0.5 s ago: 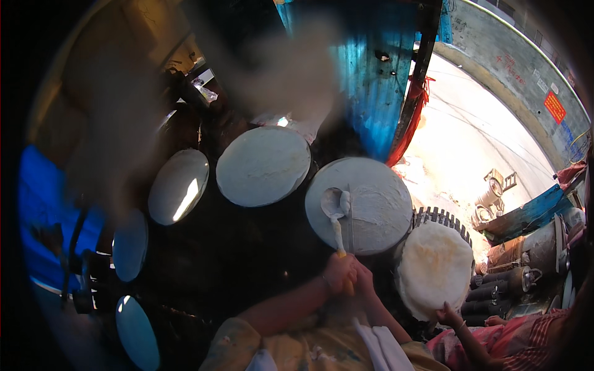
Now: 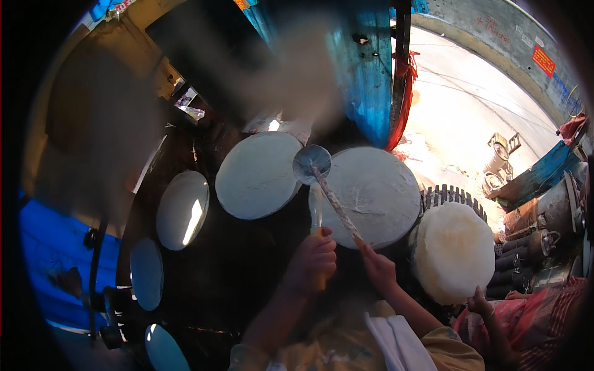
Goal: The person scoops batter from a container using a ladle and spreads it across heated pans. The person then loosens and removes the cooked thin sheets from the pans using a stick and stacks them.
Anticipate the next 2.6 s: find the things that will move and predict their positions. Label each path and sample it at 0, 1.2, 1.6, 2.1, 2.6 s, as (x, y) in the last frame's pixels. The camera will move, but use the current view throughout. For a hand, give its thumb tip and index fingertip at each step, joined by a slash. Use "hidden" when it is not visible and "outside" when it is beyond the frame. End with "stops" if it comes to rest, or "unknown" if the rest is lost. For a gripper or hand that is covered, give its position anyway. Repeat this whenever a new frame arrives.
metal ladle with yellow handle: (316, 195) (350, 248) (346, 252) (347, 251) (309, 248)
long batter-coated stick: (340, 211) (403, 270) (383, 269) (376, 268) (382, 267)
left hand: (323, 234)/(331, 227) (334, 296)/(335, 287) (331, 297)/(332, 289) (349, 296)/(348, 289) (311, 277)/(316, 277)
right hand: (366, 257)/(367, 244) (394, 295)/(398, 288) (377, 304)/(381, 296) (377, 309)/(378, 302) (382, 299)/(387, 290)

